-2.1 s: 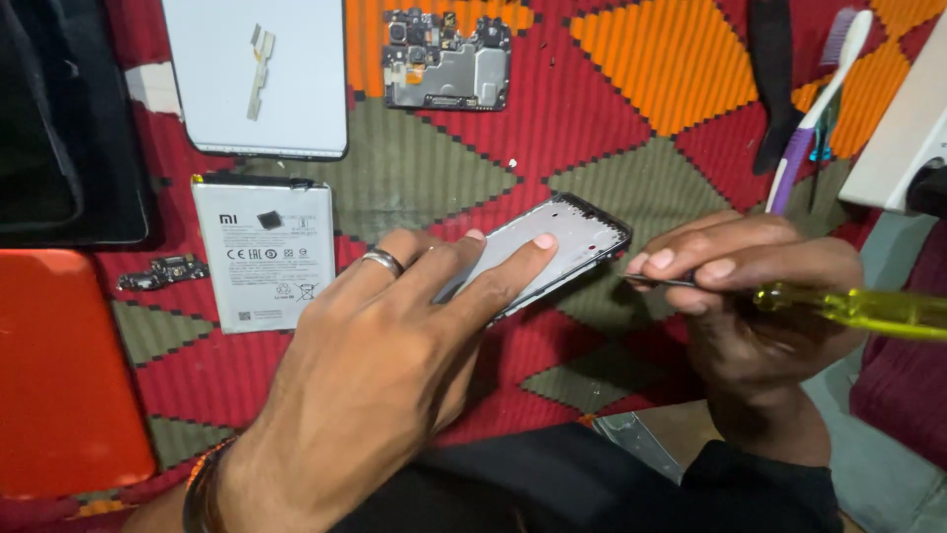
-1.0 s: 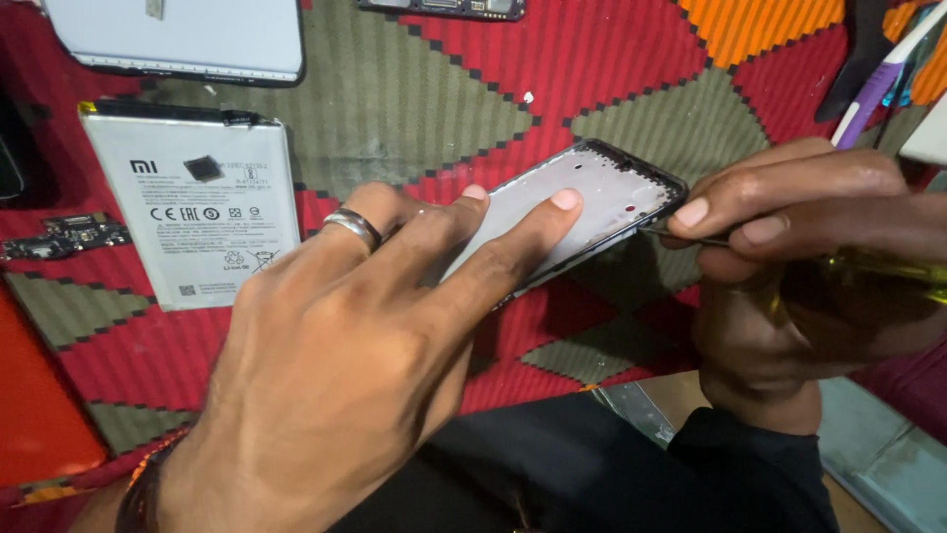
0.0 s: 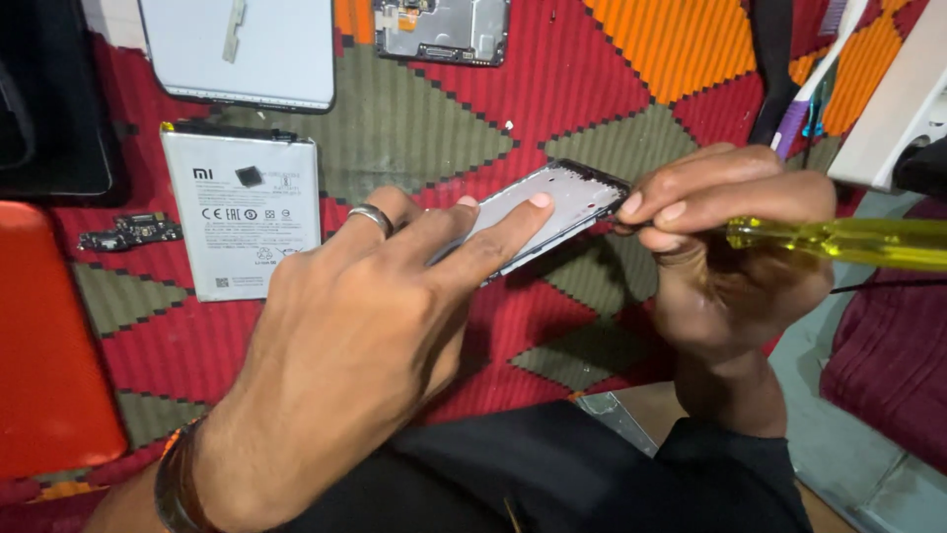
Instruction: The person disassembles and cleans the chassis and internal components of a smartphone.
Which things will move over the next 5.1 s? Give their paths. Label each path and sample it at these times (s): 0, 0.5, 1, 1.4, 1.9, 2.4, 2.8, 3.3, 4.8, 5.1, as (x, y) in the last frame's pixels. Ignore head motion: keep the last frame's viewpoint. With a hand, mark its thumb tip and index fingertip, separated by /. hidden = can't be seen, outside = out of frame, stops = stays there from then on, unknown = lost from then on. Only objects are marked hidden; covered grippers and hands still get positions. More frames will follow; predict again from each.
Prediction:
smartphone chassis frame: (525, 225) (526, 230) (526, 220) (534, 220) (542, 218) (549, 223) (555, 215) (554, 219) (568, 215) (568, 217)
yellow-handled screwdriver: (799, 237) (880, 202) (847, 100) (736, 102) (745, 92) stops
purple and white toothbrush: (803, 98) (803, 98) (803, 98) (803, 98) (800, 105) hidden hidden hidden (622, 279) (627, 276)
left hand: (459, 292)/(533, 192) (447, 291)/(537, 194) (446, 282)/(539, 191) (455, 296)/(541, 194) (457, 296)/(548, 193) (463, 287)/(569, 202) (465, 285)/(577, 191) (475, 288)/(586, 192) (479, 281)/(591, 184) (480, 281)/(591, 185)
right hand: (637, 217)/(688, 196) (794, 193)/(781, 184) (830, 135)/(850, 126) (746, 139)/(776, 106) (758, 165)/(803, 144) (783, 323)/(759, 311) (744, 342)/(719, 321) (768, 391)/(732, 354) (657, 286)/(664, 278) (653, 285)/(668, 275)

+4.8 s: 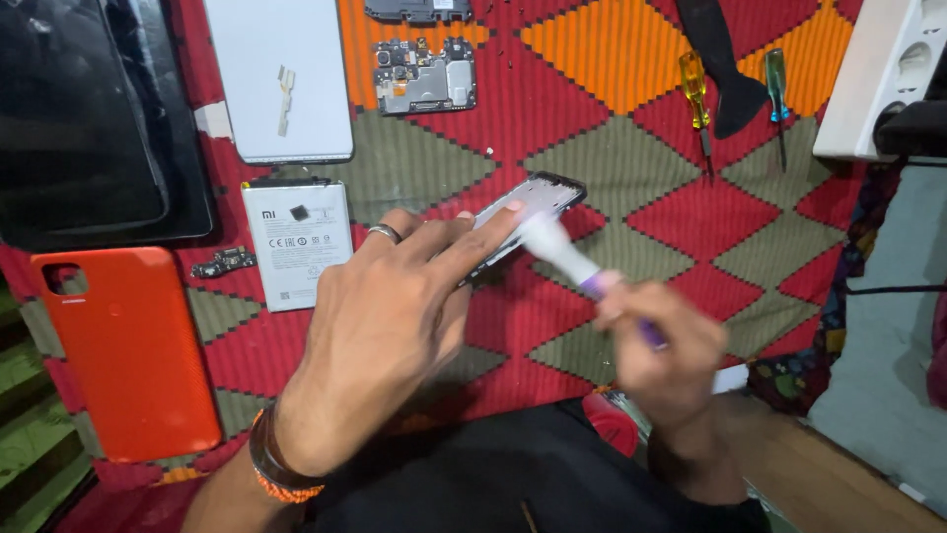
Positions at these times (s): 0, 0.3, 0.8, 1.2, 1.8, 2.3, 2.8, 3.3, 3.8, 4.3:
smartphone chassis frame: (511, 227) (512, 228) (494, 242) (488, 233) (533, 192) (518, 189) (528, 189) (529, 186) stops
purple and white toothbrush: (595, 281) (602, 279) (630, 259) (700, 257) (622, 254) (583, 253) (538, 279) (517, 284) (582, 253) (565, 266)
left hand: (452, 288)/(518, 199) (453, 288)/(519, 200) (453, 296)/(490, 228) (449, 283)/(455, 233) (471, 239)/(479, 197) (455, 242)/(475, 194) (449, 252)/(475, 197) (448, 248)/(480, 192) (460, 240)/(479, 187) (454, 235)/(477, 178)
right hand: (633, 286)/(636, 277) (632, 286)/(640, 274) (626, 281)/(636, 257) (685, 274)/(699, 252) (622, 272)/(631, 251) (599, 266)/(609, 243) (567, 284)/(573, 272) (523, 304)/(527, 293) (573, 279)/(576, 272) (575, 282)/(579, 267)

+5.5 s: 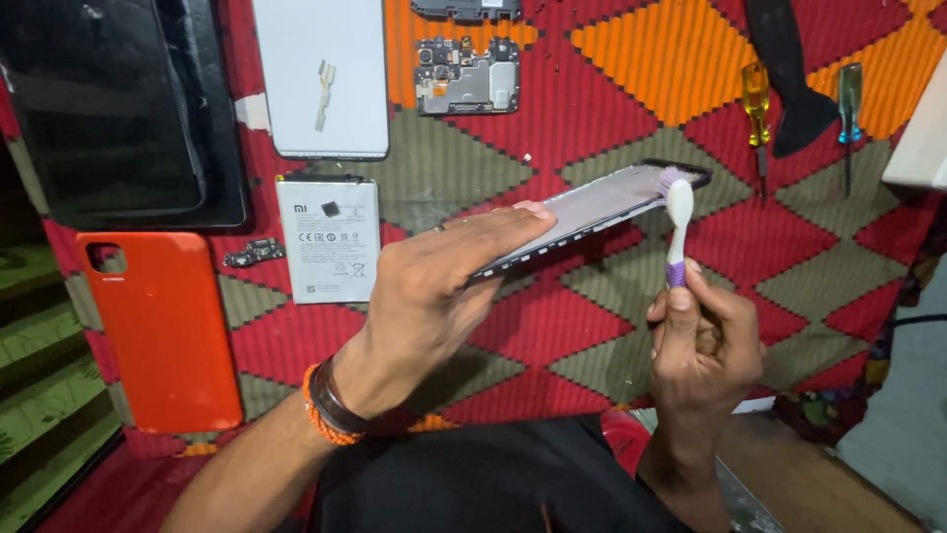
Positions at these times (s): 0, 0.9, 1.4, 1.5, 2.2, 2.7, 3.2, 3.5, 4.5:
smartphone chassis frame: (589, 215) (574, 217) (571, 315) (584, 320) (607, 329) (616, 320) (590, 321) (576, 338) (536, 382)
purple and white toothbrush: (676, 271) (679, 264) (627, 299) (638, 310) (696, 352) (625, 389) (774, 297) (713, 249) (704, 256)
blue-handled screwdriver: (849, 130) (849, 130) (849, 130) (849, 130) (849, 130) (849, 130) (849, 130) (849, 130) (893, 382)
left hand: (497, 276)/(539, 217) (513, 251)/(496, 215) (543, 338)/(578, 308) (557, 345)/(590, 319) (583, 353)/(621, 323) (565, 343)/(623, 319) (555, 340)/(607, 316) (580, 352)/(560, 333) (591, 363)/(574, 284)
right hand: (675, 288)/(685, 273) (680, 285)/(690, 266) (642, 336)/(650, 313) (648, 350)/(655, 328) (695, 382)/(713, 366) (647, 407)/(664, 400) (784, 334)/(795, 315) (738, 279)/(759, 267) (816, 332)/(864, 330)

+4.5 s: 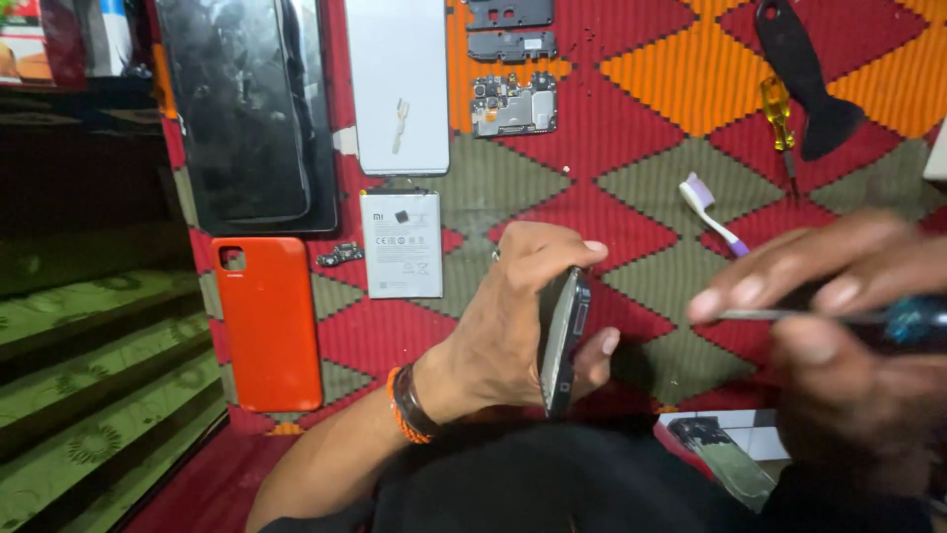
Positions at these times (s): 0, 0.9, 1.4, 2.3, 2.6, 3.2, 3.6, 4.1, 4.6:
smartphone chassis frame: (564, 338) (580, 349) (580, 351) (594, 317) (603, 317) (611, 318) (573, 288) (582, 307) (579, 317)
blue-handled screwdriver: (880, 320) (779, 367) (777, 397) (780, 424) (786, 425) (798, 433) (783, 374) (732, 346) (683, 253)
left hand: (615, 328)/(591, 246) (629, 361)/(607, 261) (624, 349)/(606, 263) (629, 310)/(626, 237) (638, 327)/(627, 242) (644, 326)/(633, 241) (628, 336)/(619, 227) (479, 180)/(641, 220) (500, 185)/(641, 258)
right hand: (807, 280)/(851, 277) (665, 342)/(720, 315) (672, 377)/(725, 360) (661, 398)/(700, 378) (672, 401)/(714, 375) (672, 406)/(708, 381) (683, 368)/(725, 341) (653, 306)/(689, 282) (619, 236)/(658, 213)

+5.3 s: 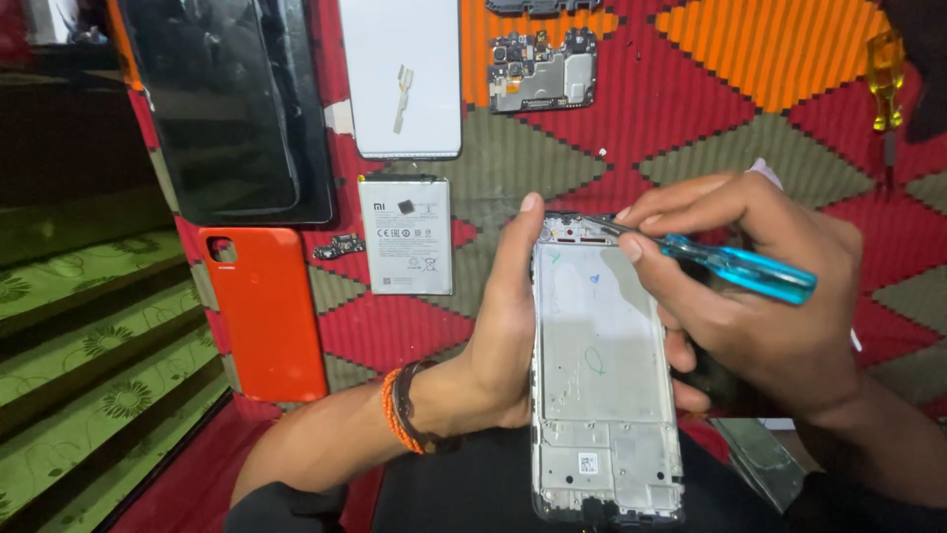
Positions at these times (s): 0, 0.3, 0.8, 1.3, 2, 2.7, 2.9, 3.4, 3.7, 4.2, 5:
smartphone chassis frame: (604, 367) (605, 365) (600, 365) (622, 337) (633, 433) (643, 447) (641, 444) (638, 440) stops
blue-handled screwdriver: (698, 255) (685, 236) (704, 270) (930, 476) outside outside outside outside outside outside outside
left hand: (521, 200)/(670, 322) (524, 200)/(665, 319) (528, 206)/(662, 330) (595, 425)/(657, 260) (657, 532)/(671, 340) outside/(687, 365) outside/(688, 367) (665, 532)/(684, 363) outside/(681, 362) outside/(687, 365) (672, 530)/(691, 359)
right hand: (634, 246)/(671, 226) (623, 237)/(653, 224) (634, 259)/(675, 237) (778, 436)/(806, 393) (741, 514)/(784, 525) outside/(729, 531) (740, 528)/(729, 515) (727, 514)/(725, 486) outside/(700, 481) (666, 508)/(658, 449) (700, 492)/(701, 462)

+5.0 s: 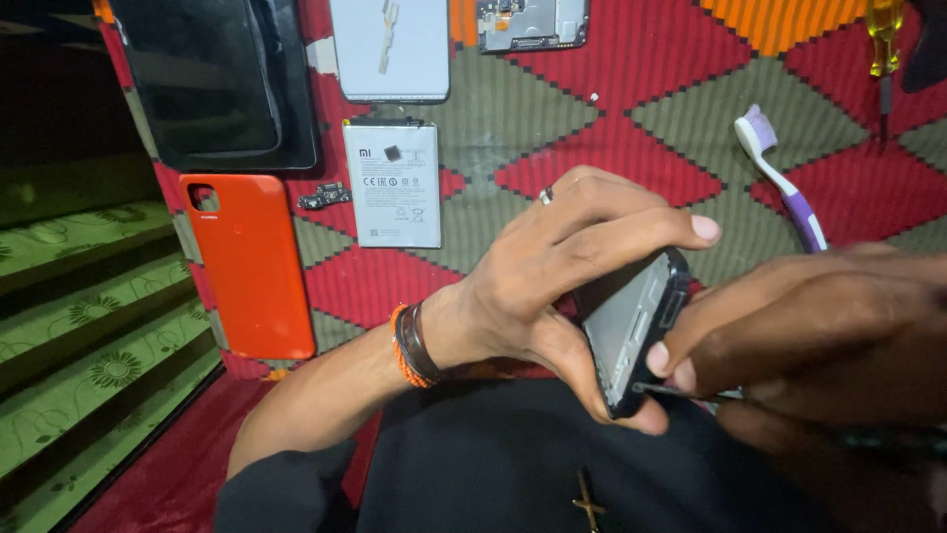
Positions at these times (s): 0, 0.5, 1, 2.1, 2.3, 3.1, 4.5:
smartphone chassis frame: (633, 330) (625, 320) (627, 328) (643, 300) (645, 305) (659, 343) (666, 354)
purple and white toothbrush: (796, 204) (796, 204) (796, 204) (796, 204) (800, 212) (807, 338) (832, 299)
blue-handled screwdriver: (846, 434) (856, 405) (875, 430) (933, 170) stops
left hand: (666, 428)/(689, 239) (665, 425)/(685, 224) (663, 417)/(691, 229) (667, 421)/(703, 192) (674, 427)/(719, 219) (690, 448)/(742, 255) (687, 456)/(753, 275)
right hand: (692, 401)/(694, 365) (712, 377)/(776, 353) (699, 415)/(771, 373) (845, 206)/(916, 207) (798, 246)/(847, 224) (843, 401)/(801, 360) (891, 398)/(864, 356)

